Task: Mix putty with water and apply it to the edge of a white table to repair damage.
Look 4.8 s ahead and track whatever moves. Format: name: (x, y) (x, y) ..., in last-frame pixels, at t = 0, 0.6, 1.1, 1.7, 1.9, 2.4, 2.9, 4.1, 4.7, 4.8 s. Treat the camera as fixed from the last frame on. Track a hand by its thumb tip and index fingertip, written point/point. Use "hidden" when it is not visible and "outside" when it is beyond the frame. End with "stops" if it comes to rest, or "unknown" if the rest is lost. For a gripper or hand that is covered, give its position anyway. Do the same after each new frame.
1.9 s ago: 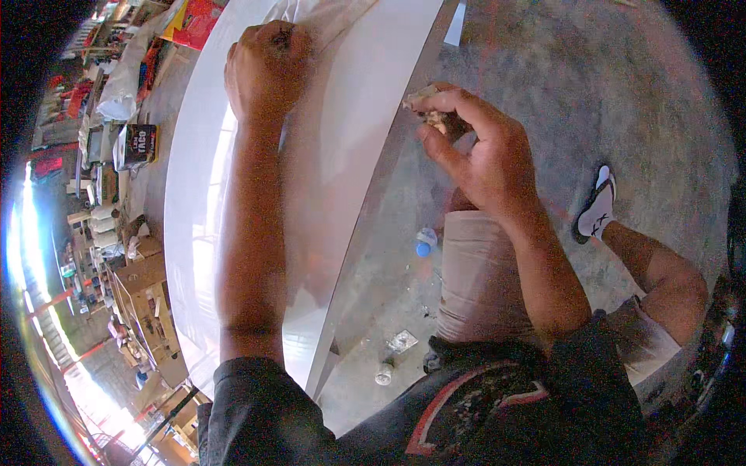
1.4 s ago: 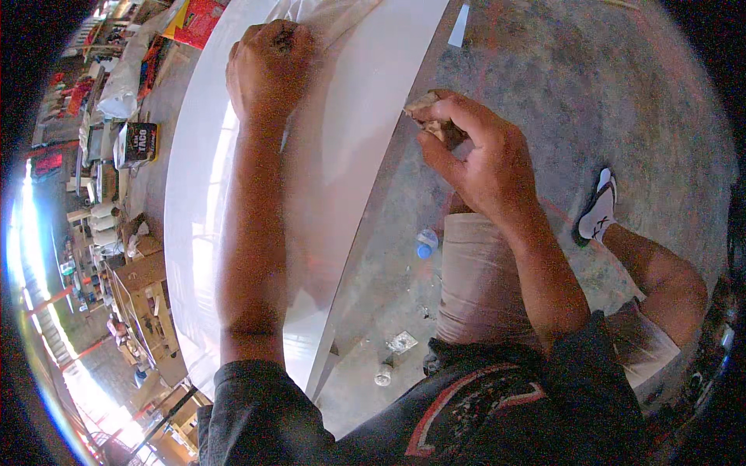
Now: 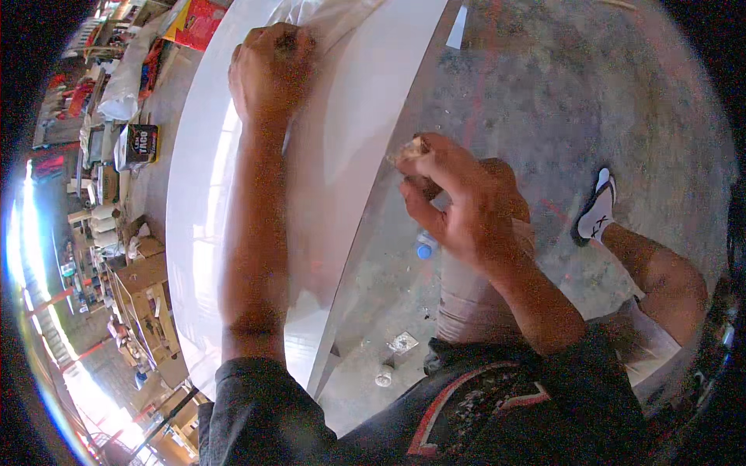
small metal putty scraper: (407, 156) (394, 170) (430, 112) (385, 191) (378, 214) (474, 22) outside (459, 8) (453, 26) (454, 29)
right hand: (407, 181)/(406, 161) (397, 206)/(398, 184) (424, 132)/(427, 110) (388, 223)/(383, 201) (394, 238)/(387, 215) (467, 28)/(470, 16) outside (458, 20)/(459, 6) (451, 38)/(452, 25) (451, 40)/(453, 27)

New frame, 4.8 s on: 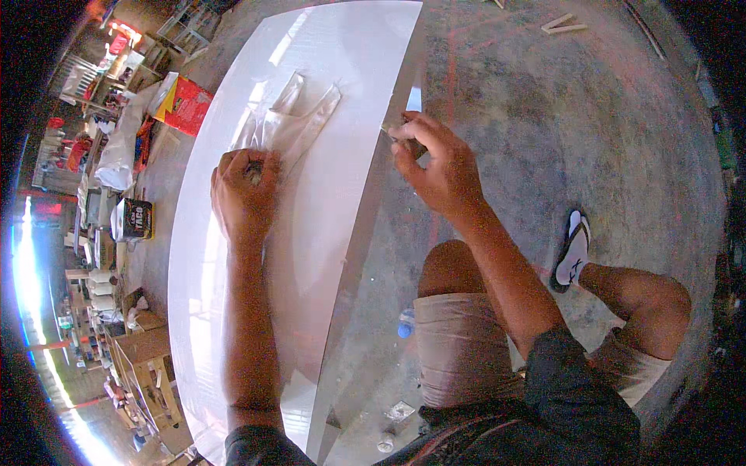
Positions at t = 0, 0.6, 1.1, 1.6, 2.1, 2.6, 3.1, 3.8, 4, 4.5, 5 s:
small metal putty scraper: (396, 133) (390, 155) (382, 178) (378, 172) (377, 206) (368, 228) (359, 254) (409, 97) (408, 88) (382, 166) (355, 260)
right hand: (395, 145)/(396, 131) (387, 173)/(389, 157) (382, 194)/(384, 177) (381, 193)/(383, 176) (375, 225)/(378, 208) (367, 254)/(368, 234) (363, 281)/(360, 264) (405, 108)/(407, 95) (401, 95)/(408, 84) (382, 181)/(386, 168) (364, 284)/(363, 272)

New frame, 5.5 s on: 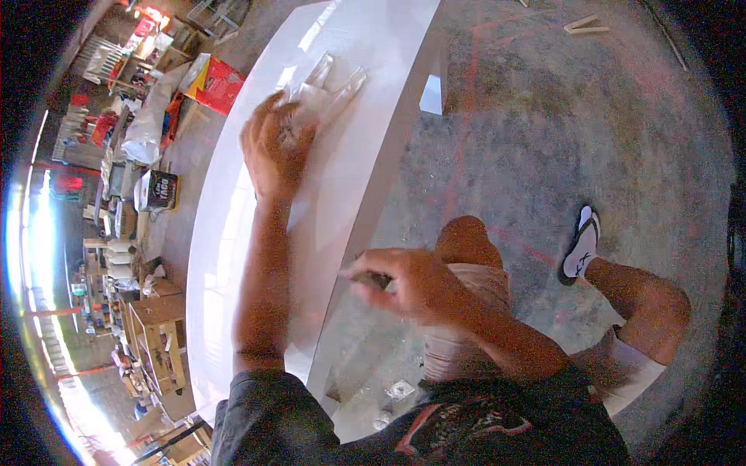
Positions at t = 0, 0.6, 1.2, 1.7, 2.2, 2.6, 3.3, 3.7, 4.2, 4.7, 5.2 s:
small metal putty scraper: (359, 275) (444, 40) (433, 29) (432, 34) (430, 30) (457, 54) (497, 128) (482, 39) (470, 38) (466, 46) (464, 55)
left hand: (313, 125)/(299, 107) (382, 23)/(362, 40) (379, 22)/(356, 44) (377, 22)/(356, 45) (377, 23)/(357, 45) (379, 23)/(357, 44) (408, 20)/(396, 32) (478, 36)/(472, 64) (470, 41)/(470, 58) (463, 39)/(466, 55) (459, 44)/(453, 63)
right hand: (361, 286)/(355, 270) (441, 44)/(440, 41) (430, 29)/(431, 29) (431, 34)/(433, 34) (430, 34)/(432, 32) (472, 53)/(458, 50) (512, 118)/(493, 114) (499, 38)/(500, 34) (484, 50)/(481, 30) (481, 54)/(485, 48) (481, 54)/(484, 56)

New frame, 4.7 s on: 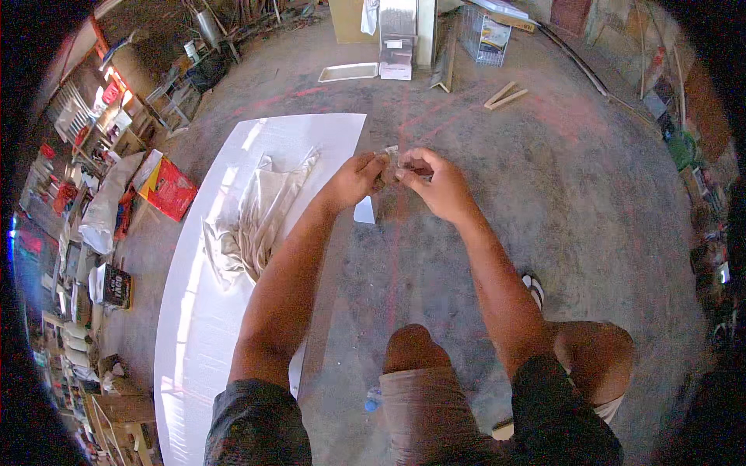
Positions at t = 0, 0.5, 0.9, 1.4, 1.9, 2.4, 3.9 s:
small metal putty scraper: (388, 164) (387, 173) (301, 127) stops
left hand: (385, 158)/(389, 173) (382, 163)/(378, 182) (300, 136)/(304, 143) (291, 130)/(301, 148) stops
right hand: (402, 171)/(406, 162) (403, 169)/(406, 169) (365, 173)/(366, 173) (360, 172)/(360, 166) (361, 182)/(360, 167) (361, 181)/(360, 163) (366, 179)/(361, 157)

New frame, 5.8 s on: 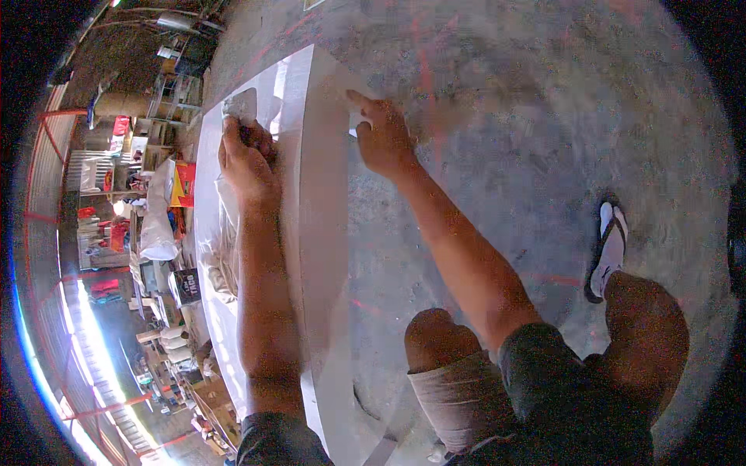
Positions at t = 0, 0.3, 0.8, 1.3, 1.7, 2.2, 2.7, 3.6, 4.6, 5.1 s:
right hand: (364, 126)/(347, 95) (345, 135)/(341, 102) (328, 128)/(332, 94) (320, 125)/(319, 84) (330, 123)/(318, 84) (348, 126)/(328, 91) (365, 138)/(346, 108) (350, 140)/(339, 97) (340, 139)/(337, 94) (323, 129)/(314, 80)

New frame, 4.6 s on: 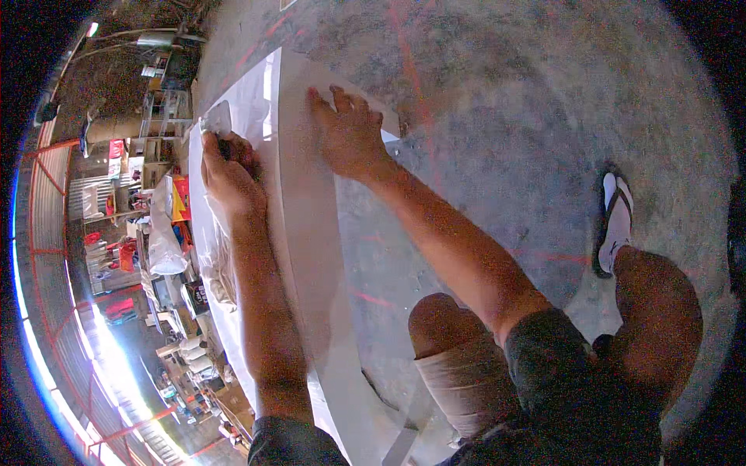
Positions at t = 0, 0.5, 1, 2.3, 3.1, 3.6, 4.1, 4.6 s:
small metal putty scraper: (217, 119) (216, 121) (217, 120) (254, 100) (249, 105) (246, 108) (232, 113) (209, 124)
white cloth rag: (218, 266) (218, 266) (218, 266) (218, 266) (195, 269) (278, 167) (409, 104) (329, 93)
left hand: (204, 134)/(225, 144) (205, 134)/(225, 149) (204, 135)/(223, 147) (242, 115)/(269, 103) (182, 212)/(139, 181) (233, 117)/(266, 114) (227, 125)/(252, 128) (201, 138)/(225, 148)
right hand: (325, 137)/(315, 92) (305, 130)/(289, 82) (314, 135)/(300, 90) (244, 286)/(247, 273) (133, 245)/(130, 194) (274, 102)/(290, 67) (374, 87)/(374, 71) (315, 120)/(297, 89)

